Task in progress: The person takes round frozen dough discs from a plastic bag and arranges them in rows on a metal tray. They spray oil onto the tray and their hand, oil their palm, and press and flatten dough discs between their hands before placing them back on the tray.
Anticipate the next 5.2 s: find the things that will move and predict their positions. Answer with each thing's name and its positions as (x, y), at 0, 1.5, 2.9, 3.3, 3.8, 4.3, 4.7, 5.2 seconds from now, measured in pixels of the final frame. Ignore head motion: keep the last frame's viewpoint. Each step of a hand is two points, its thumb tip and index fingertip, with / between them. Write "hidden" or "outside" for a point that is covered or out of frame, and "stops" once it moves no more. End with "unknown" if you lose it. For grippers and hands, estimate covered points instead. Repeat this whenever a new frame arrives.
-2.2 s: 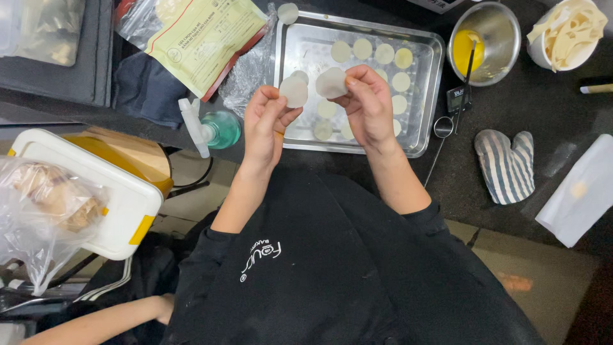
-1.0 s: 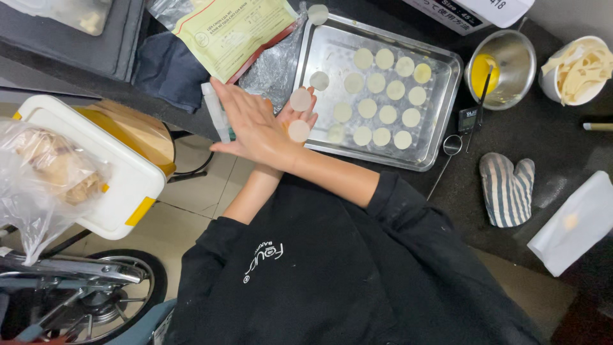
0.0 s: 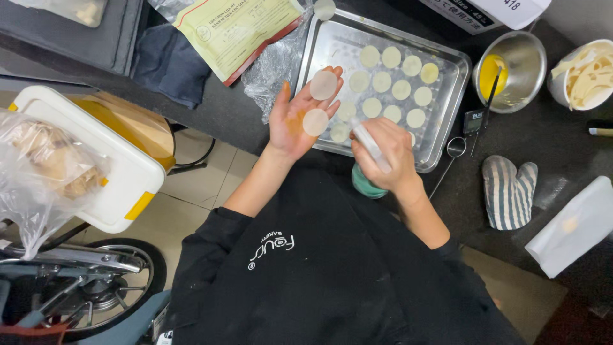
green spray bottle: (370, 171) (371, 178) (252, 111) stops
round dough disc: (315, 122) (312, 102) (205, 121) (316, 130) (319, 133) (333, 140) (358, 111) (359, 111)
round dough disc: (324, 85) (321, 61) (163, 67) (324, 76) (338, 89) (359, 103) hidden hidden
left hand: (282, 82)/(330, 68) (273, 63)/(325, 43) (101, 113)/(148, 41) (266, 81)/(331, 55) (286, 83)/(348, 71) (316, 93)/(370, 91) (334, 104)/(368, 97) (349, 109)/(370, 101)
right hand: (355, 145)/(356, 136) (354, 157)/(348, 145) (277, 135)/(277, 81) (339, 136)/(328, 140) (341, 144)/(332, 135) (352, 145)/(351, 138) (371, 113)/(376, 107) (374, 106)/(380, 103)

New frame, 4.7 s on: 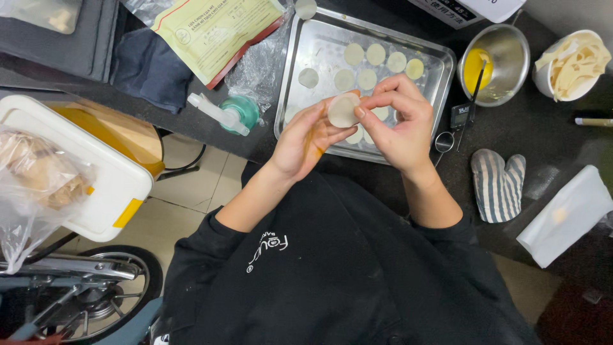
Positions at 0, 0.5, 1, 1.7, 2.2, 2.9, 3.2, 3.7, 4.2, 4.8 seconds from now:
round dough disc: (343, 110) (344, 110) (354, 115) (348, 115) (343, 114) (339, 106) (339, 106) (311, 115) (308, 119) hidden
left hand: (318, 104)/(353, 95) (334, 108)/(355, 99) (345, 126)/(362, 111) (340, 118)/(345, 108) (331, 109)/(338, 104) (327, 106)/(331, 90) (333, 121)/(331, 90) (284, 73)/(340, 58) (272, 71)/(336, 53) (264, 72)/(330, 54)
right hand: (356, 111)/(361, 106) (359, 104)/(364, 101) (351, 126)/(355, 116) (357, 114)/(353, 112) (360, 105)/(353, 110) (344, 121)/(346, 94) (347, 121)/(347, 94) (316, 126)/(318, 119) (307, 166)/(309, 121) (302, 173)/(305, 111)

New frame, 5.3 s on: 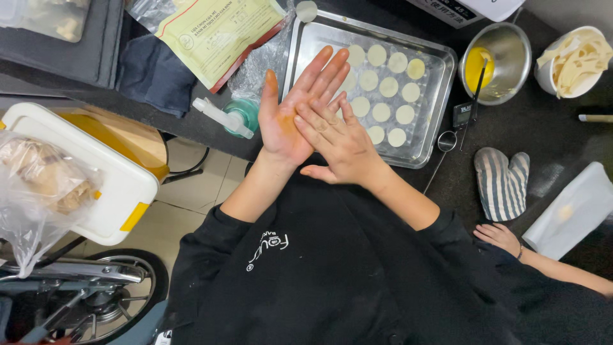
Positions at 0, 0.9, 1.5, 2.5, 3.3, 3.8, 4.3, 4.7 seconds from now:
left hand: (264, 74)/(329, 49) (267, 73)/(328, 53) (276, 78)/(337, 58) (280, 79)/(342, 59) (276, 78)/(338, 55) (275, 79)/(334, 58) stops
right hand: (301, 171)/(301, 117) (313, 148)/(318, 128) (328, 122)/(328, 117) (321, 121)/(326, 113) (319, 163)/(316, 127) (316, 163)/(317, 120) (313, 164)/(313, 124) (340, 170)/(334, 116)

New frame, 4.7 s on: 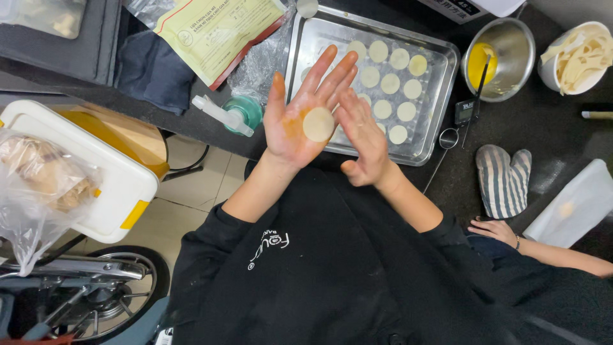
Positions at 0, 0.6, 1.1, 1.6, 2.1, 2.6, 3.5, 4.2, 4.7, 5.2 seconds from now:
round dough disc: (318, 124) (315, 124) (320, 124) (332, 110) (340, 108) (335, 107) (324, 112) (321, 114) (324, 76) (317, 56)
left hand: (272, 77)/(334, 54) (268, 84)/(322, 49) (293, 99)/(325, 53) (309, 83)/(334, 94) (337, 113)/(339, 112) (330, 109)/(335, 109) (320, 106)/(323, 107) (319, 110)/(321, 109) (298, 112)/(303, 111) (312, 107)/(310, 83)
right hand: (341, 168)/(335, 113) (328, 134)/(331, 101) (321, 132)/(326, 120) (338, 124)/(340, 116) (343, 117)/(343, 105) (343, 111)/(340, 104) (341, 101)/(329, 108) (327, 111)/(324, 108) (325, 72)/(325, 71) (321, 52)/(327, 39)

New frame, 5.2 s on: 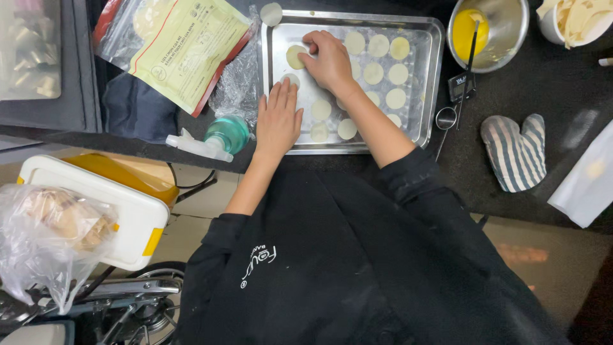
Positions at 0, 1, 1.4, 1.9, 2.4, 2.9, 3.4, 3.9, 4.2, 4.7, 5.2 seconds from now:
frozen dough zip bag: (177, 50) (177, 50) (177, 50) (165, 41) (149, 28) (232, 46) (245, 57) (238, 56) (241, 56) (194, 51) (233, 53)
translucent round liner: (289, 81) (225, 108) hidden hidden hidden hidden hidden hidden hidden hidden hidden
translucent round liner: (271, 14) (243, 78) (252, 77) (542, 41) hidden hidden hidden hidden hidden hidden hidden
left hand: (301, 110)/(294, 86) (234, 120)/(227, 110) (177, 47)/(176, 36) outside (126, 25)/(123, 33) (240, 51)/(230, 53) (244, 60)/(232, 61) (207, 45)/(199, 40) (222, 48)/(217, 40) (154, 28)/(145, 30) (216, 47)/(218, 18)
right hand: (299, 53)/(303, 38) (252, 74)/(244, 75) (258, 75)/(251, 71) (554, 35)/(549, 37) unknown

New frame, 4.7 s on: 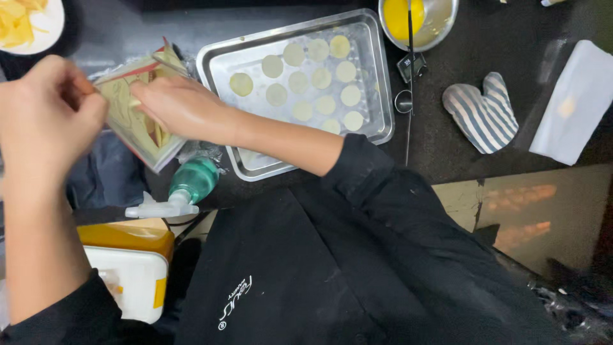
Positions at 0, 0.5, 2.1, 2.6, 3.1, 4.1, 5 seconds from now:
frozen dough zip bag: (139, 107) (174, 101) (196, 84) stops
stack of dough discs: hidden (190, 77) (192, 81) (142, 105) (163, 113) (202, 128) (250, 171)
left hand: (92, 99)/(82, 103) (155, 102)/(147, 75) (184, 82)/(186, 84) (133, 103)/(137, 107) (164, 110)/(159, 110) (200, 129)/(200, 114) (272, 167)/(268, 160)
right hand: (140, 108)/(144, 101) (186, 76)/(191, 72) (250, 71)/(247, 60) unknown

